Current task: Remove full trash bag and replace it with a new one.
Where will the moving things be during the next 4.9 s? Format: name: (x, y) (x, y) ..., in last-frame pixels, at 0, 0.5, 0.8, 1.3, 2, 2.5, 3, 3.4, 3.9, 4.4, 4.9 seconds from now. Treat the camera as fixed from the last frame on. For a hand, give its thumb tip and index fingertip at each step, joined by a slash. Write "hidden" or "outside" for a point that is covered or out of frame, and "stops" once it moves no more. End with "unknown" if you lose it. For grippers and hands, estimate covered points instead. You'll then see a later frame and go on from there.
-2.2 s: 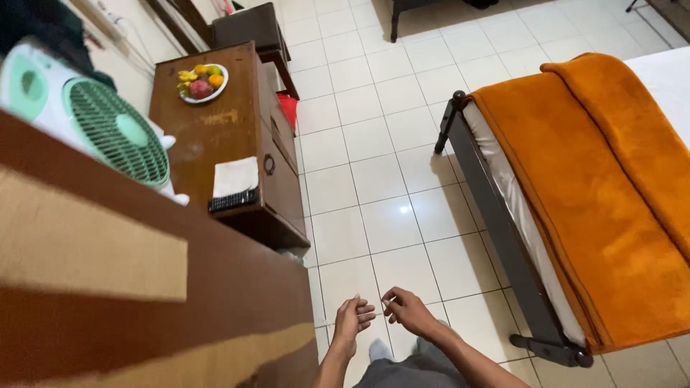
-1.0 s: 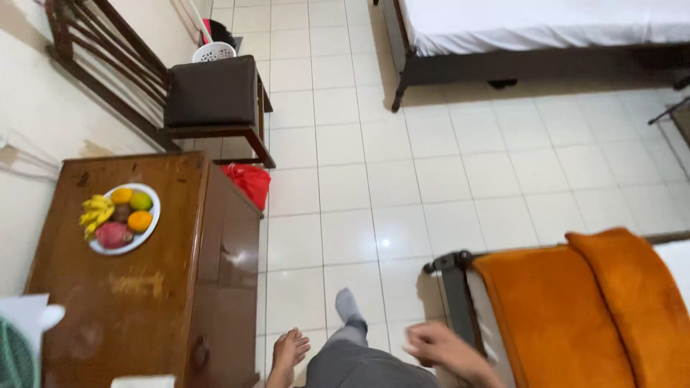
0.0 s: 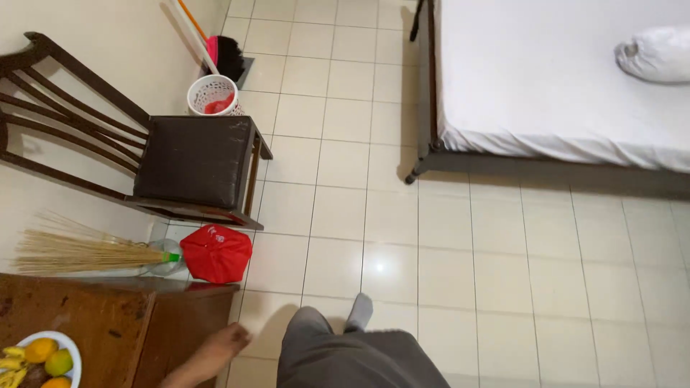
red plastic trash bag: (219, 105) (219, 105) (219, 105) (219, 105) (219, 105) (219, 105) (211, 110) (218, 112) (223, 123) (223, 114) (218, 102)
left hand: (248, 339)/(247, 340) (282, 205)/(284, 210) (319, 156)/(314, 162) (301, 65)/(303, 73) (225, 46)/(233, 48) (190, 89)/(198, 90) (212, 111)/(207, 117) (218, 110)/(209, 117) (214, 113)/(206, 117) (214, 111)/(210, 111) (216, 106)/(203, 107)

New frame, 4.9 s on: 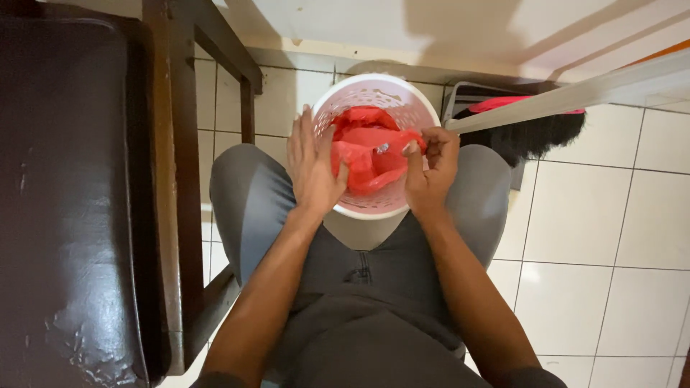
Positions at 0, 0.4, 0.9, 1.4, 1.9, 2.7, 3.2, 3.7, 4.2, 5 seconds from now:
red plastic trash bag: (371, 153) (372, 151) (363, 145) (367, 129) (366, 135) (347, 154) (351, 163) (353, 163) (359, 158) (367, 160)
left hand: (342, 161)/(330, 127) (328, 157)/(318, 141) (309, 114)/(310, 112) (309, 81)/(308, 83) (303, 102)/(300, 86) (299, 153)/(293, 162) (321, 123)/(328, 104) (359, 121)/(369, 104) (359, 127)/(365, 109) (357, 134)/(360, 118)
right hand: (413, 143)/(424, 133) (450, 134)/(447, 130) (428, 146)/(429, 118) (421, 99)/(421, 90) (423, 126)/(423, 118) (367, 129)/(367, 111) (351, 157)/(366, 144) (399, 159)/(403, 154) (407, 159)/(417, 160) (446, 138)/(450, 134)

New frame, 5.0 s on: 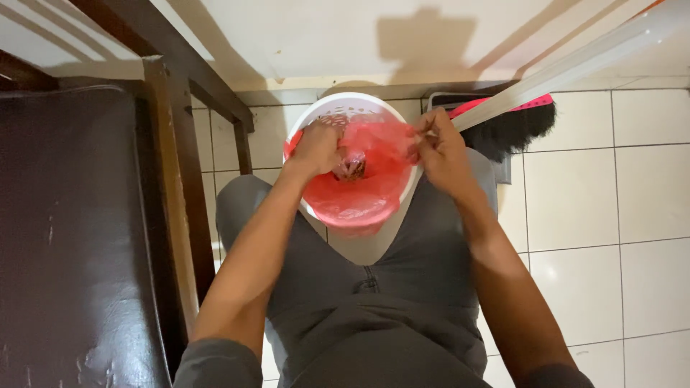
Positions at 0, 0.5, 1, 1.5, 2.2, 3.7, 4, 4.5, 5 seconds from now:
white perforated wastebasket: (354, 160) (354, 160) (354, 160) (342, 163) (343, 157) (332, 144) (330, 135) (327, 131) (321, 126)
red plastic trash bag: (354, 175) (356, 169) (347, 158) (344, 156) (341, 150) (332, 136) (330, 129) (327, 128) (321, 125)
left hand: (338, 150)/(339, 135) (321, 124)/(331, 108) (297, 103)/(307, 89) (289, 108)/(293, 97) (294, 120)/(286, 118) (271, 132)/(266, 134) (270, 135)/(265, 139) (269, 139)/(266, 147) (267, 149)/(266, 156)
right hand: (416, 138)/(418, 134) (412, 130)/(409, 112) (403, 122)/(393, 111) (411, 137)/(406, 130) (382, 148)/(396, 141) (402, 139)/(404, 138) (398, 145)/(406, 150) (402, 160)/(403, 160) (358, 155)/(354, 165)

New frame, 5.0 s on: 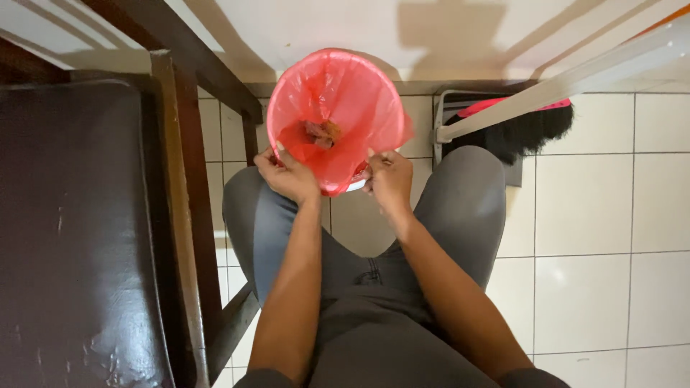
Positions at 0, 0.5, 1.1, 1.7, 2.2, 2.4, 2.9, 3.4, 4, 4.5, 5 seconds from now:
white perforated wastebasket: (334, 122) (335, 121) (335, 121) (335, 122) (338, 118) (338, 117) (347, 127) (356, 146) (355, 145) (354, 121) (356, 118)
red plastic trash bag: (334, 120) (335, 120) (337, 121) (337, 123) (340, 119) (340, 119) (347, 130) (356, 146) (355, 145) (354, 122) (356, 118)
left hand: (279, 142)/(277, 150) (279, 146)/(278, 152) (276, 149)/(279, 152) (269, 163)/(284, 156) (282, 158)/(286, 148) (254, 162)/(278, 148) (290, 154)/(285, 141) (291, 154)/(285, 132) (329, 175)/(290, 156) (314, 136)/(283, 100) (328, 166)/(284, 143)
right hand: (371, 153)/(366, 163) (364, 150)/(363, 161) (387, 170)/(379, 177) (384, 174)/(377, 176) (397, 170)/(391, 171) (417, 150)/(415, 148) (420, 106)/(422, 109) (422, 119)/(416, 124) (409, 142)/(420, 108) (408, 140)/(416, 112) (413, 149)/(440, 120)

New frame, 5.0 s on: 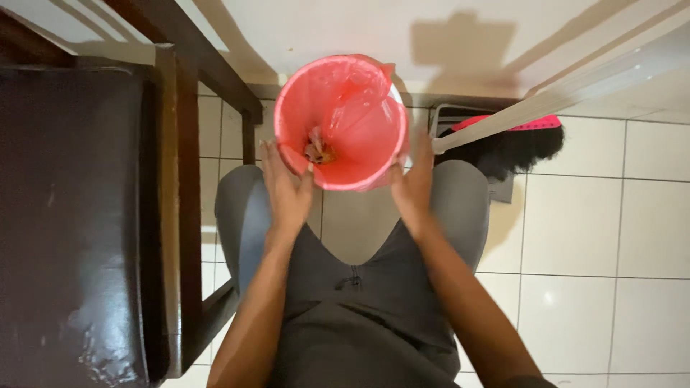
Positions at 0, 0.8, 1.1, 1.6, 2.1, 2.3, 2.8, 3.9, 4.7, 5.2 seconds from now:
white perforated wastebasket: (342, 123) (351, 110) stops
red plastic trash bag: (342, 123) (349, 108) stops
left hand: (310, 167)/(268, 142) (324, 162)/(273, 141) (344, 206)/(298, 197) outside/(315, 375) outside outside outside outside outside outside
right hand: (395, 158)/(422, 130) (353, 199)/(386, 151) (345, 259)/(365, 215) outside/(477, 358) outside (556, 386)/(546, 345) outside/(435, 386) outside outside outside

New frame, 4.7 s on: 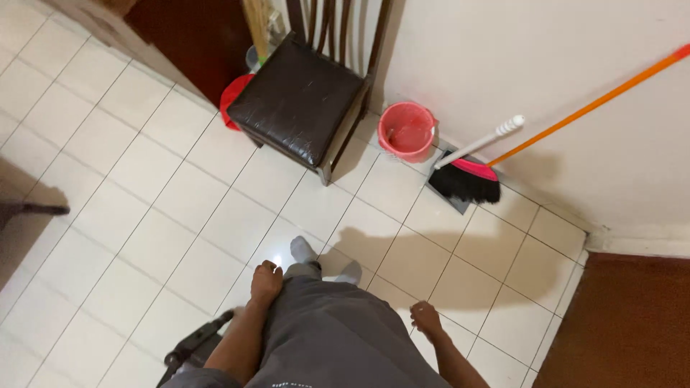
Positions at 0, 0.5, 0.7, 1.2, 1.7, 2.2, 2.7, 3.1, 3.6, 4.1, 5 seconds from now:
left hand: (279, 266)/(273, 264) (269, 278)/(264, 277) (259, 289)/(255, 286) (229, 303)/(225, 300) (201, 285)/(204, 285) (146, 280)/(160, 280) (116, 226)/(131, 229) (79, 202)/(92, 207) outside outside outside
right hand: (411, 305)/(413, 308) (393, 270)/(394, 269) (382, 279)/(385, 279) (345, 298)/(350, 299) (287, 280)/(292, 274) (227, 233)/(231, 229) (202, 173)/(205, 172) (148, 143)/(154, 144) (53, 135)/(63, 136) (111, 135)/(120, 137) outside

